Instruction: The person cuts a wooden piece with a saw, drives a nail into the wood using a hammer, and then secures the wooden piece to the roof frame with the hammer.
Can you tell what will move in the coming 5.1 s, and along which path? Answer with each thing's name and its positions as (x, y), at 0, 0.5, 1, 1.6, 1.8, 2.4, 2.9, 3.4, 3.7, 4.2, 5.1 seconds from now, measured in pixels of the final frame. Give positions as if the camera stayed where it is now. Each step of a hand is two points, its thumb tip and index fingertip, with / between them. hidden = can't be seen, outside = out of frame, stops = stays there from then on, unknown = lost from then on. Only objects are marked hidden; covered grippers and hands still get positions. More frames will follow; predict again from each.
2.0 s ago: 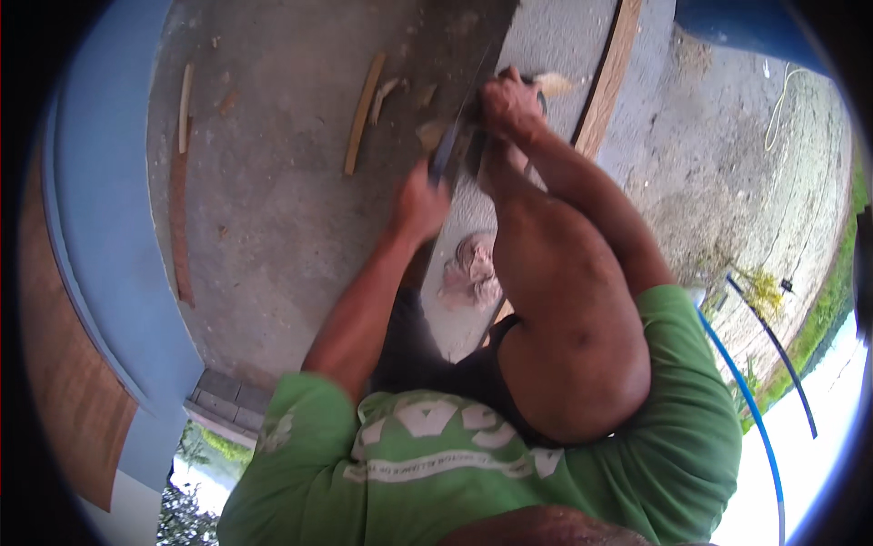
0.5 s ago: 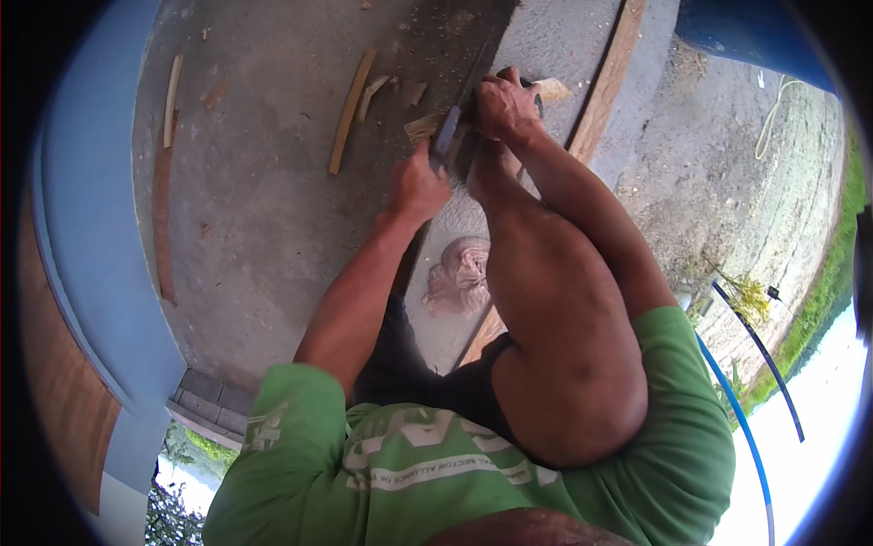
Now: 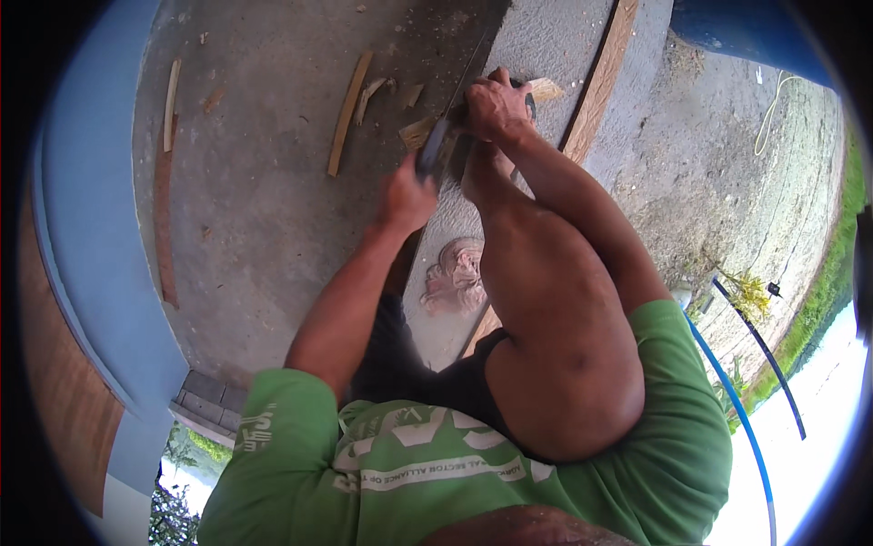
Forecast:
hand saw with dark handle: (443, 123) (456, 120) (451, 116) (462, 104) (462, 107) (432, 184) (427, 213) (420, 227) (443, 172) (448, 166) (456, 121)
left hand: (423, 189)/(413, 169) (453, 163)/(441, 151) (443, 160)/(434, 153) (456, 150)/(444, 155) (457, 142)/(445, 148) (421, 253)/(404, 234) (418, 283)/(399, 259) (408, 303)/(391, 275) (433, 234)/(416, 217) (438, 227)/(420, 213) (449, 179)/(433, 169)
right hand: (465, 128)/(477, 106) (546, 93)/(557, 82) (548, 112)/(614, 118) (552, 109)/(619, 118) (553, 111)/(601, 86) (549, 108)/(537, 85) (557, 107)/(548, 84) (554, 110)/(547, 89) (556, 108)/(550, 89) (553, 108)/(546, 86) (549, 103)/(542, 83)

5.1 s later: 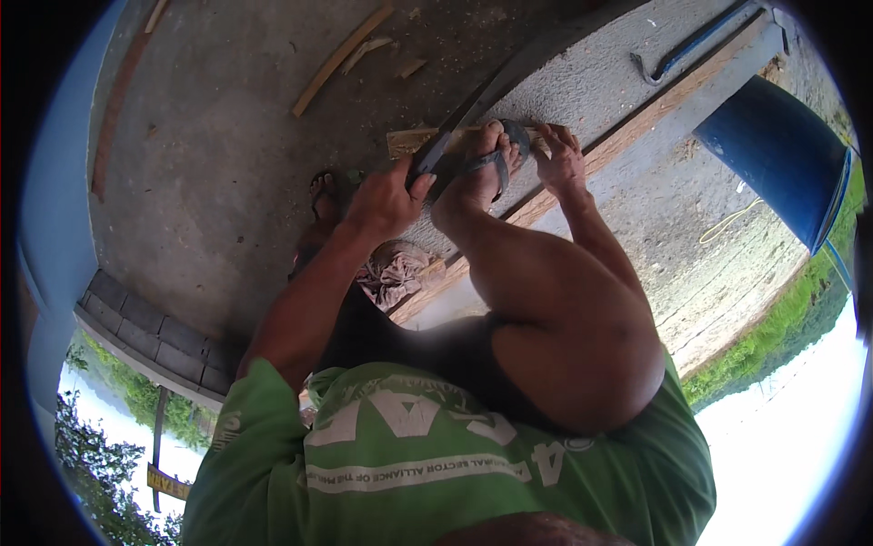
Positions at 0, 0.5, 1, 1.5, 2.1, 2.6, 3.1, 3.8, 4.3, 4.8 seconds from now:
hand saw with dark handle: (446, 132) (444, 128) (448, 130) (445, 134) (431, 153) (436, 147) (441, 147) (353, 258) (357, 253) (362, 250)
left hand: (416, 189)/(403, 168) (424, 179)/(410, 164) (421, 182)/(406, 169) (422, 180)/(409, 164) (408, 206)/(392, 188) (402, 214)/(387, 197) (400, 211)/(385, 192) (330, 318)/(317, 283) (333, 316)/(320, 282) (341, 318)/(325, 282)

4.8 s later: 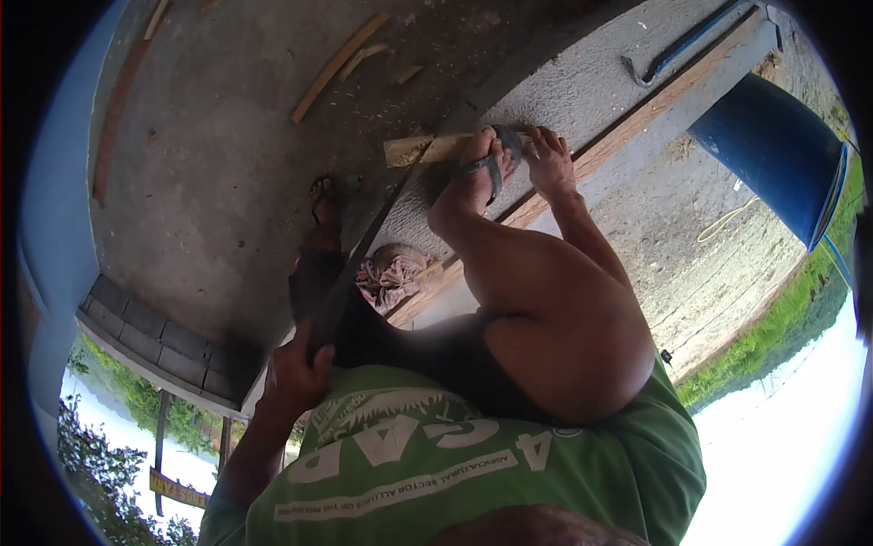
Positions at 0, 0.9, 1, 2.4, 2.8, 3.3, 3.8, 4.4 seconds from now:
hand saw with dark handle: (351, 268) (359, 265) (355, 267) (364, 241) (422, 155) (425, 150) (423, 159) (362, 249)
left hand: (335, 335)/(317, 301) (327, 347)/(315, 308) (329, 338)/(317, 300) (345, 296)/(331, 271) (391, 217)/(375, 213) (395, 214)/(377, 206) (390, 217)/(376, 211) (346, 294)/(332, 273)

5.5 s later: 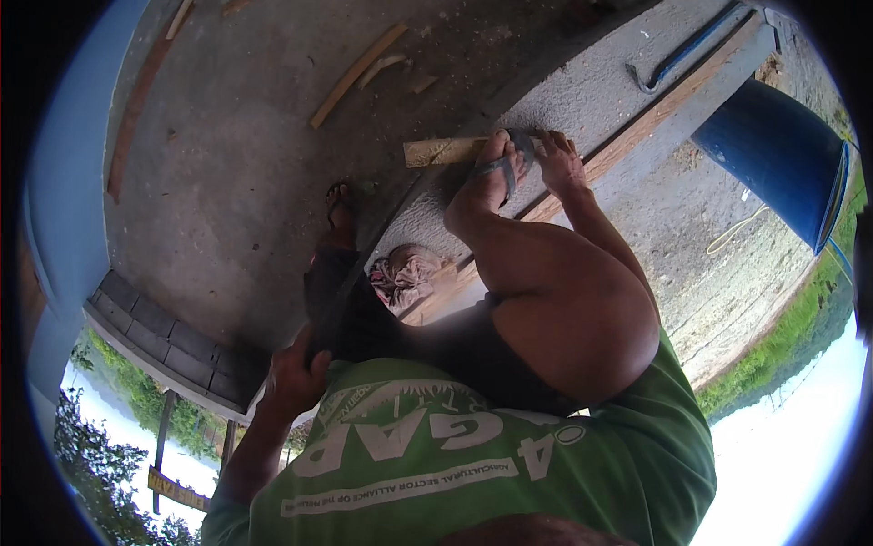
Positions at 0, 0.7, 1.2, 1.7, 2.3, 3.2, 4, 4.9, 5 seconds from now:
hand saw with dark handle: (357, 270) (442, 141) (438, 143) (436, 145) (418, 174) (429, 145) (364, 255) stops
left hand: (331, 336)/(320, 307) (410, 203)/(395, 193) (415, 200)/(403, 189) (413, 200)/(400, 195) (396, 219)/(386, 205) (415, 189)/(400, 188) (342, 313)/(329, 284) (338, 314)/(327, 286) (343, 303)/(335, 277)
right hand: (537, 152)/(539, 130) (529, 151)/(528, 128) (531, 151)/(529, 129) (530, 149)/(529, 127) (529, 152)/(528, 129) (522, 147)/(521, 124) (543, 155)/(544, 133) stops

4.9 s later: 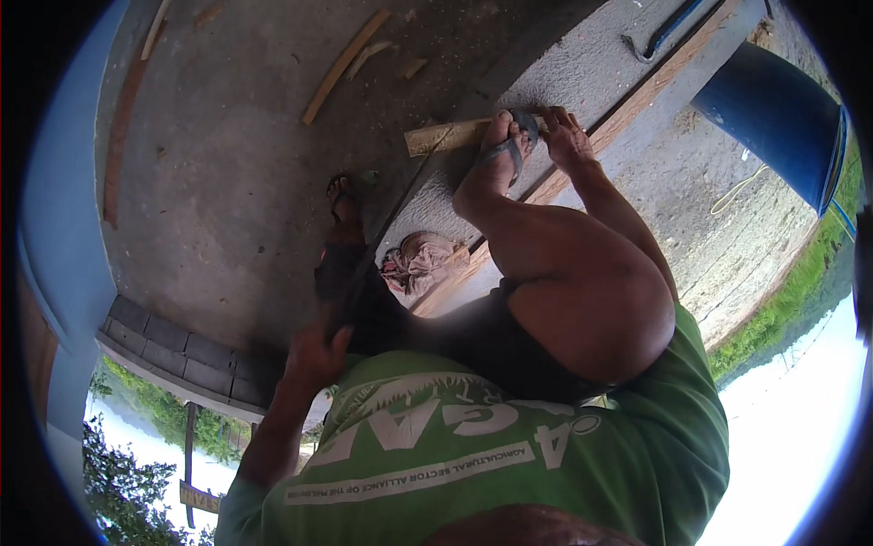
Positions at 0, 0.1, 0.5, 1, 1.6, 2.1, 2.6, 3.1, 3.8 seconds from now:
hand saw with dark handle: (371, 255) (369, 253) (368, 250) (371, 235) (246, 312) (240, 309) (202, 319) (198, 277) (129, 80)
left hand: (355, 316)/(340, 288) (360, 305)/(347, 279) (355, 312)/(337, 284) (354, 294)/(345, 268) (256, 331)/(247, 323) (240, 344)/(242, 346) (211, 345)/(210, 346) (201, 299)/(202, 309) (112, 124)/(109, 154)
right hand: (543, 130)/(543, 107) (537, 128)/(536, 105) (541, 132)/(538, 108) (538, 128)/(533, 107) (540, 112)/(536, 89) (564, 88)/(591, 53) (494, 171)/(529, 159) (510, 101)/(530, 115) (488, 114)/(494, 120)

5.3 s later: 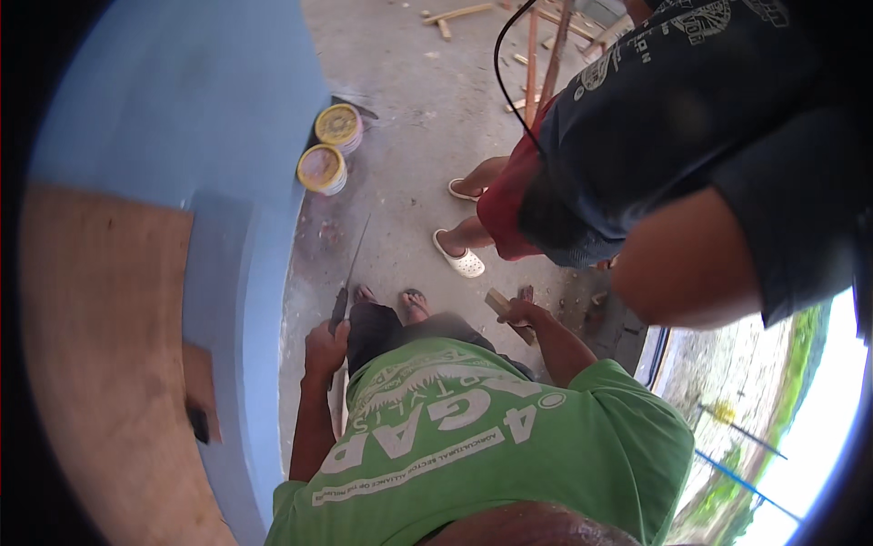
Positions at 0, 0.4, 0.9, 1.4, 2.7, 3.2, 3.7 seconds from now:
hand saw with dark handle: (346, 284) (378, 129) (417, 48) outside outside stops
short light wooden piece: (510, 315) (484, 327) hidden hidden outside outside outside
left hand: (348, 322)/(341, 330) (371, 154)/(353, 160) (404, 61)/(386, 68) outside/(415, 3) outside outside outside
right hand: (500, 324)/(512, 312) (473, 341)/(487, 343) (451, 251)/(465, 262) (478, 114)/(490, 130) outside outside outside

